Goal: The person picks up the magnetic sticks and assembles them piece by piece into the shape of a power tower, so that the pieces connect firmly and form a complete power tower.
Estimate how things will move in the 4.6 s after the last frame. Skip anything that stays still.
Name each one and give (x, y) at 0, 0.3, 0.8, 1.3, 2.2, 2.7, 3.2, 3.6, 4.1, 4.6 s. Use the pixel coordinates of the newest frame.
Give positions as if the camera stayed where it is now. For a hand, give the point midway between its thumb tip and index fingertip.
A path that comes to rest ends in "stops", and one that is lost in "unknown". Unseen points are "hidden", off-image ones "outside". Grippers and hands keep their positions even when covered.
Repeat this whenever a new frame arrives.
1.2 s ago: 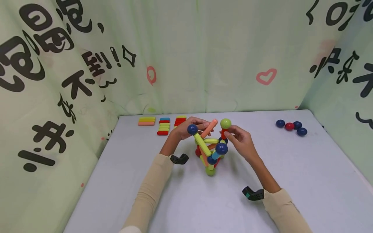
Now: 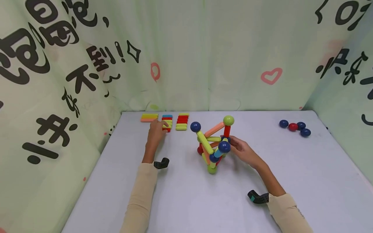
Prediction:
long pink stick: (214, 130) (214, 130) (214, 130) (214, 130) (215, 130) (219, 132) (219, 137) stops
short red stick: (167, 130) (165, 132) (190, 112) (211, 115) (216, 122) (220, 124) (222, 129) stops
short lime green stick: (166, 127) (166, 127) (166, 127) (166, 127) (167, 128) (168, 128) (186, 122) (199, 134) (203, 131) (204, 132)
left hand: (174, 129) (172, 131) (195, 112) (216, 115) (190, 117) (174, 128) (191, 123) (205, 134) (208, 128) (190, 123)
right hand: (229, 141) (229, 139) (237, 119) (234, 120) (230, 133) (228, 142) (223, 149) (218, 147) (218, 147) (219, 160)

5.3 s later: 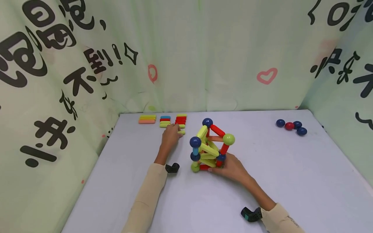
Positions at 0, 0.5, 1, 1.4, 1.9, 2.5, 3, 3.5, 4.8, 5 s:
magnetic stick tower: (210, 148) (213, 143) (212, 143) (212, 143) (212, 143) (211, 143) (211, 141) (210, 136) stops
short red stick: (217, 130) (221, 126) (220, 126) (220, 126) (220, 126) (220, 126) (218, 124) (217, 119) stops
short lime green stick: (202, 132) (206, 126) (206, 126) (206, 125) (206, 125) (206, 125) (205, 124) (203, 120) stops
short lime green stick: (181, 132) (195, 120) (207, 127) (213, 135) (212, 136) (212, 136) (212, 133) (211, 128) stops
short lime green stick: (182, 126) (182, 126) (182, 126) (182, 126) (182, 126) (182, 126) (183, 127) (208, 100) stops
left hand: (187, 132) (201, 120) (211, 128) (216, 136) (210, 127) (184, 127) (189, 127) (212, 102) (173, 127) (176, 125)
right hand: (216, 162) (218, 156) (235, 136) (231, 134) (228, 135) (219, 157) (219, 155) (218, 151) stops

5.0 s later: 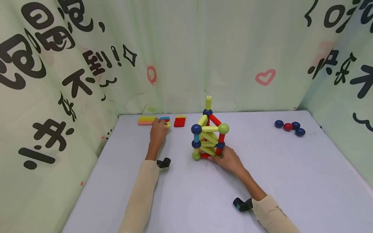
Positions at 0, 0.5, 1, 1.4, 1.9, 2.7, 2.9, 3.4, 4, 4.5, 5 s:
short lime green stick: (202, 120) (202, 120) (202, 120) (202, 120) (205, 120) (208, 118) (211, 116) (207, 118) stops
short lime green stick: (210, 129) (210, 129) (210, 129) (210, 129) (211, 129) (204, 126) (203, 126) stops
short lime green stick: (209, 103) (209, 103) (209, 103) (209, 103) (211, 103) (221, 106) stops
short lime green stick: (167, 126) (192, 116) (196, 119) (197, 119) (199, 119) (196, 111) stops
short red stick: (179, 125) (179, 125) (179, 125) (179, 125) (181, 127) (186, 109) (205, 118) (212, 123) (209, 126) stops
left hand: (175, 126) (196, 115) (197, 116) (185, 123) (185, 127) (194, 110) (211, 119) (218, 125) (176, 119) (171, 125) (170, 124)

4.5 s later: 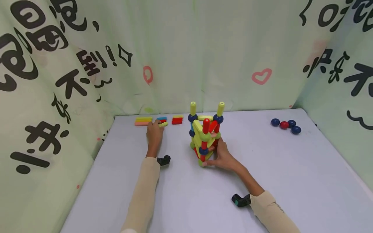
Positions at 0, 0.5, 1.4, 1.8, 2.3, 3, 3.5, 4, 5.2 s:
short lime green stick: (198, 126) (198, 126) (198, 126) (198, 126) (198, 126) (199, 129) (205, 133) (209, 133) (211, 131)
short lime green stick: (221, 109) (221, 109) (221, 109) (221, 109) (221, 109) (219, 110) (220, 110) (217, 108) (213, 106)
short lime green stick: (193, 109) (193, 109) (193, 109) (193, 109) (193, 109) (193, 111) (194, 117) (196, 120) (197, 120)
short red stick: (206, 126) (206, 126) (206, 126) (206, 126) (206, 126) (210, 128) (219, 130) (225, 127) (227, 123)
dark blue ball: (275, 122) (275, 122) (273, 122) (253, 114) (225, 98) (221, 99) (221, 99) (217, 96) (213, 95)
dark blue ball: (296, 130) (296, 130) (296, 130) (296, 130) (296, 130) (296, 130) (297, 129) hidden (230, 111)
left hand: (168, 125) (167, 124) (198, 120) (199, 120) (202, 126) (205, 136) (208, 139) stops
right hand: (211, 148) (217, 147) (273, 122) (254, 112) (230, 97) (252, 100) (298, 125) unknown

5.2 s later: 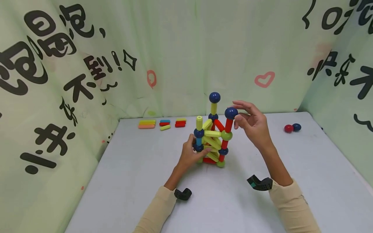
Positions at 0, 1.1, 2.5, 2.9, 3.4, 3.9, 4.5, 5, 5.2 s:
short red stick: (219, 126) (220, 126) hidden hidden hidden hidden (210, 123) stops
short lime green stick: (214, 109) (210, 111) (204, 113) (204, 113) (204, 113) (205, 113) (200, 116) stops
short lime green stick: (199, 123) (204, 129) (215, 132) (215, 133) (215, 133) (216, 133) (220, 132) stops
short red stick: (228, 126) (232, 124) hidden (230, 117) (230, 117) (231, 117) (226, 111) stops
dark blue ball: (214, 98) (211, 100) (204, 103) (204, 103) (204, 103) (205, 103) (200, 105) stops
dark blue ball: (231, 113) (234, 111) (232, 104) (232, 105) (232, 105) (233, 105) (227, 102) stops
red ball: (288, 129) (285, 131) (219, 117) (216, 122) (217, 122) (218, 121) (222, 121) stops
long pink stick: (146, 127) (146, 127) (146, 127) (146, 127) (146, 127) (147, 127) (151, 124) (200, 104) (203, 104)
left hand: (210, 143) (209, 135) (215, 139) (213, 138) (172, 132) (153, 126) (159, 124) (204, 108) (207, 109)
right hand: (239, 110) (285, 130) (224, 118) (225, 119) (233, 136) (222, 150) (218, 149) stops

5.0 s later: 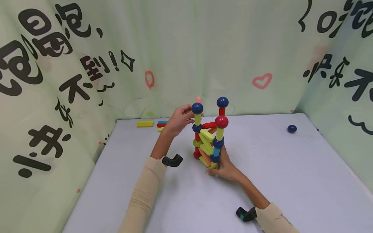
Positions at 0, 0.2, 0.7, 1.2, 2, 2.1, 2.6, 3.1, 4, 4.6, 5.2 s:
magnetic stick tower: (209, 137) (209, 138) (208, 137) (209, 137) (212, 137) (212, 137) (218, 140) (222, 138) (222, 133) stops
short red stick: (209, 125) (209, 125) (209, 125) (209, 125) (211, 126) (211, 126) hidden hidden (218, 130) stops
short lime green stick: (198, 119) (197, 119) (197, 119) (197, 119) (199, 122) (199, 122) (207, 134) (226, 134) (233, 129) (234, 129) (236, 127)
short lime green stick: (220, 133) (219, 133) (219, 133) (219, 133) (226, 133) (226, 133) (237, 132) (239, 117) (236, 109) (233, 108) (233, 108)
short red stick: (222, 111) (222, 112) (222, 112) (222, 112) (222, 112) (222, 112) (216, 114) (210, 115) stops
dark blue ball: (198, 109) (197, 108) (197, 108) (197, 108) (199, 112) (199, 112) (208, 123) (229, 123) (236, 118) (236, 117) (239, 116)
dark blue ball: (222, 102) (223, 102) (223, 102) (223, 102) (223, 101) (223, 101) (217, 104) (211, 104) stops
red ball: (221, 122) (221, 122) (221, 122) (221, 122) (228, 121) (228, 121) (239, 120) (241, 107) (238, 100) (235, 99) (235, 98)
long pink stick: (199, 105) (202, 105) (209, 112) (211, 114) (212, 116) (212, 116) (214, 117) (218, 123) (221, 121) stops
long yellow stick: (145, 126) (145, 126) (145, 126) (145, 126) (147, 125) (147, 125) (145, 130) (173, 114) (217, 100) (223, 106) (225, 108)
left hand: (202, 109) (206, 110) (212, 113) (214, 115) (159, 123) (156, 124) (154, 128) (177, 109) (219, 102) (225, 108) (217, 107)
right hand: (216, 152) (216, 152) (216, 152) (216, 152) (216, 153) (215, 153) (221, 161) (232, 151) (225, 151) stops

